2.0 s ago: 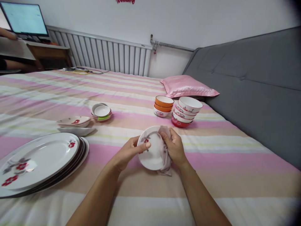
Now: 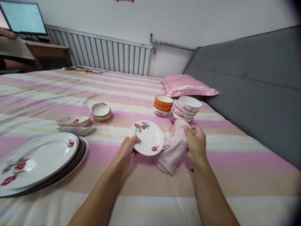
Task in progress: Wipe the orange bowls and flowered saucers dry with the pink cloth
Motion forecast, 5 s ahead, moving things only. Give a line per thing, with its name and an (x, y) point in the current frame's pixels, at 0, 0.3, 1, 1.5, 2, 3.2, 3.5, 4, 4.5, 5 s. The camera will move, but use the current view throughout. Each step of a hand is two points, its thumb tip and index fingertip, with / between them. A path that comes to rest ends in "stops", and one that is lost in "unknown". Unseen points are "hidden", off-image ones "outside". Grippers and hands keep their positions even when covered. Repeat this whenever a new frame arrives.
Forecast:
white saucer with red flowers: (147, 138) (146, 138) (146, 160) (144, 159) (145, 160) (148, 143) (149, 141) (150, 140) (150, 141) (152, 141)
pink cloth: (174, 148) (210, 135) (178, 150) (175, 151) (177, 150) (181, 145) (182, 146) (165, 147) (163, 147) (171, 146)
left hand: (140, 141)/(141, 140) (139, 141)/(140, 141) (140, 143)/(136, 153) (131, 143)/(130, 149) (131, 145)/(132, 149) (146, 146)/(149, 126) (145, 145)/(153, 132) (146, 144)/(150, 137) stops
right hand: (185, 125)/(188, 129) (246, 129)/(248, 136) (146, 154)/(147, 155) (144, 166)/(135, 152) (149, 160)/(142, 158) (158, 137)/(154, 128) (158, 138)/(153, 133) (162, 136)/(160, 131) (161, 135)/(162, 133) (177, 127)/(178, 129)

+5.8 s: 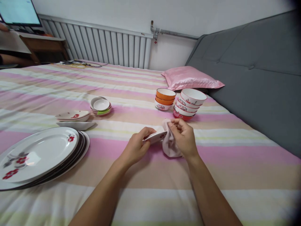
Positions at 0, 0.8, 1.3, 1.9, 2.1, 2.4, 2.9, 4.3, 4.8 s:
white saucer with red flowers: (156, 136) (152, 135) (152, 134) (149, 136) (148, 137) (152, 135) stops
pink cloth: (170, 142) (165, 144) (167, 143) (162, 140) (159, 139) (167, 144) (164, 143) (162, 138) (161, 139)
left hand: (147, 142)/(156, 135) (147, 141)/(156, 132) (147, 140)/(156, 133) (148, 141)/(155, 135) (147, 141)/(154, 136) (148, 140)/(155, 133) (148, 141)/(153, 131) (149, 134)/(150, 133) (150, 135)/(152, 136)
right hand: (170, 123)/(169, 123) (160, 135)/(152, 131) (166, 132)/(158, 128) (158, 136)/(149, 135) (156, 137)/(147, 136) (165, 132)/(160, 129) (163, 134)/(156, 132) (163, 132)/(158, 128) (163, 133)/(157, 131)

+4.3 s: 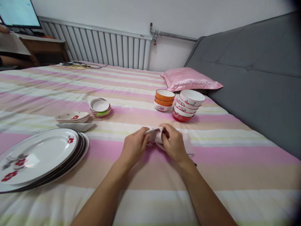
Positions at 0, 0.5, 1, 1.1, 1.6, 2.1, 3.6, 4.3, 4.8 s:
white saucer with red flowers: (152, 136) (151, 137) (152, 136) (152, 136) (151, 135) (156, 130) (151, 136) (155, 135) (152, 136)
pink cloth: (161, 139) (160, 140) (163, 143) (163, 143) (158, 140) (165, 137) (159, 146) (164, 145) (159, 146)
right hand: (163, 133)/(157, 129) (162, 134)/(156, 132) (163, 132)/(161, 133) (163, 132)/(160, 132) (159, 135)/(153, 134) (167, 130)/(166, 125) (160, 133)/(155, 132) (166, 133)/(163, 132) (158, 135)/(154, 134)

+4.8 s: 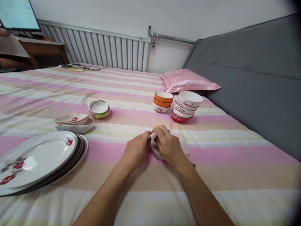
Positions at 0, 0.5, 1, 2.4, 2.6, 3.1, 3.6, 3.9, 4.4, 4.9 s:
white saucer with red flowers: (150, 137) (153, 135) (155, 132) (151, 137) (153, 136) (151, 137) (150, 135) (147, 132) (142, 131) (136, 129)
pink cloth: (158, 147) (163, 144) (163, 141) (161, 148) (161, 147) (162, 145) (174, 143) (176, 144) (175, 144) (172, 146)
left hand: (147, 142)/(151, 140) (148, 142)/(150, 136) (149, 139)/(152, 139) (145, 144)/(149, 146) (144, 144)/(148, 146) (151, 139)/(151, 141) (152, 134)/(153, 136) (148, 131)/(151, 134) (142, 128)/(143, 132) (135, 126)/(137, 127)
right hand: (157, 137)/(153, 135) (164, 131)/(162, 128) (163, 131)/(163, 127) (161, 133)/(156, 133) (163, 132)/(159, 129) (161, 131)/(166, 124) (152, 137)/(145, 128) (145, 143)/(140, 130) (150, 145)/(137, 136) (158, 136)/(153, 138)

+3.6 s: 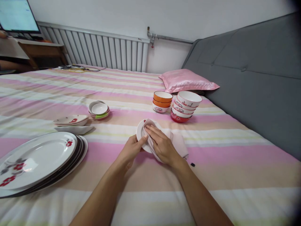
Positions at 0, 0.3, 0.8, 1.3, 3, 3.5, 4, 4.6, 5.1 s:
white saucer with red flowers: (149, 135) (146, 133) (141, 131) (135, 129) hidden (192, 132) stops
pink cloth: (173, 143) (175, 144) (174, 144) (171, 146) hidden hidden (165, 151) (168, 152) (175, 152)
left hand: (151, 134)/(153, 136) (147, 131)/(150, 135) (141, 128)/(143, 132) (134, 127)/(136, 127) (142, 128)/(146, 134) (138, 126)/(139, 130) (105, 130)/(93, 126) (119, 133)/(111, 126) (128, 152)/(129, 141)
right hand: (151, 138)/(144, 128) (144, 144)/(139, 131) (149, 145)/(137, 137) (157, 137)/(152, 138) unknown

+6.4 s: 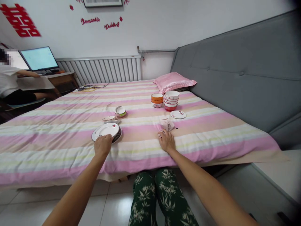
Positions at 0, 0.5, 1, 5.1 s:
white saucer with red flowers: (106, 132) (106, 129) (143, 125) (148, 123)
left hand: (112, 138)/(111, 139) (111, 131)/(112, 132) (144, 128)/(145, 128) unknown

